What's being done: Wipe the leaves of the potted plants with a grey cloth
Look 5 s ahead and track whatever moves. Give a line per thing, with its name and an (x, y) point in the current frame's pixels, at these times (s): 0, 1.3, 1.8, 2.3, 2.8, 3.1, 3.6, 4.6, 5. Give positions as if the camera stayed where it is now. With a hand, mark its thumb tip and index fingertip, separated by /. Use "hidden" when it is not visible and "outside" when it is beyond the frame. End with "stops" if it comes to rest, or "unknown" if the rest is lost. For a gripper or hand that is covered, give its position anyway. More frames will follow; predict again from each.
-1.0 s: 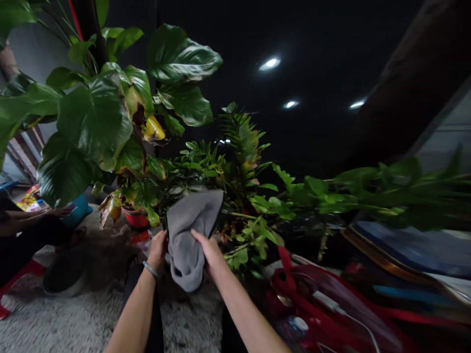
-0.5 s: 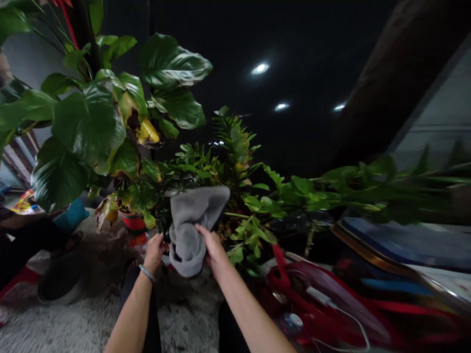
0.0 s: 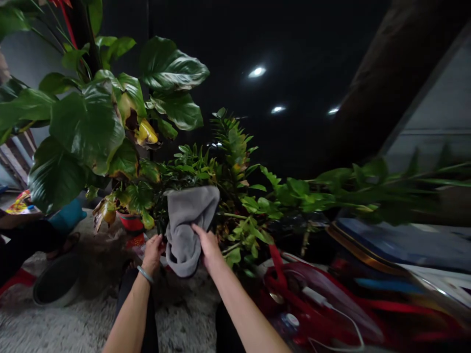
grey cloth: (189, 227) (200, 303) (227, 201) (214, 212) (195, 191) (205, 250) (195, 240) (196, 244) (198, 223)
right hand: (190, 227)/(190, 227) (239, 312)/(227, 297) (239, 238)/(235, 239) (249, 235)/(241, 234) (238, 231)/(236, 233) (237, 232)/(234, 234) (237, 235)/(236, 236) stops

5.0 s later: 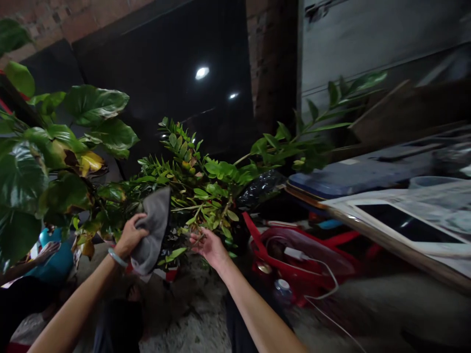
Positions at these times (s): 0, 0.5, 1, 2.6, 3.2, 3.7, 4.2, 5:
grey cloth: (152, 230) (152, 233) (146, 228) (134, 262) (133, 278) (126, 266) (145, 253) (155, 260)
left hand: (147, 231)/(148, 218) (146, 233)/(150, 218) (141, 229)/(144, 216) (129, 259)/(131, 247) (127, 267)/(128, 255) (122, 255)/(121, 247) (139, 250)/(139, 238) (146, 256)/(147, 242)
right hand: (200, 229)/(198, 230) (199, 233)/(198, 232) (199, 232)/(198, 231) (191, 238)/(190, 235) (184, 241)/(185, 238) (184, 243)/(185, 238) (184, 239)/(185, 237) (189, 245)/(191, 248)

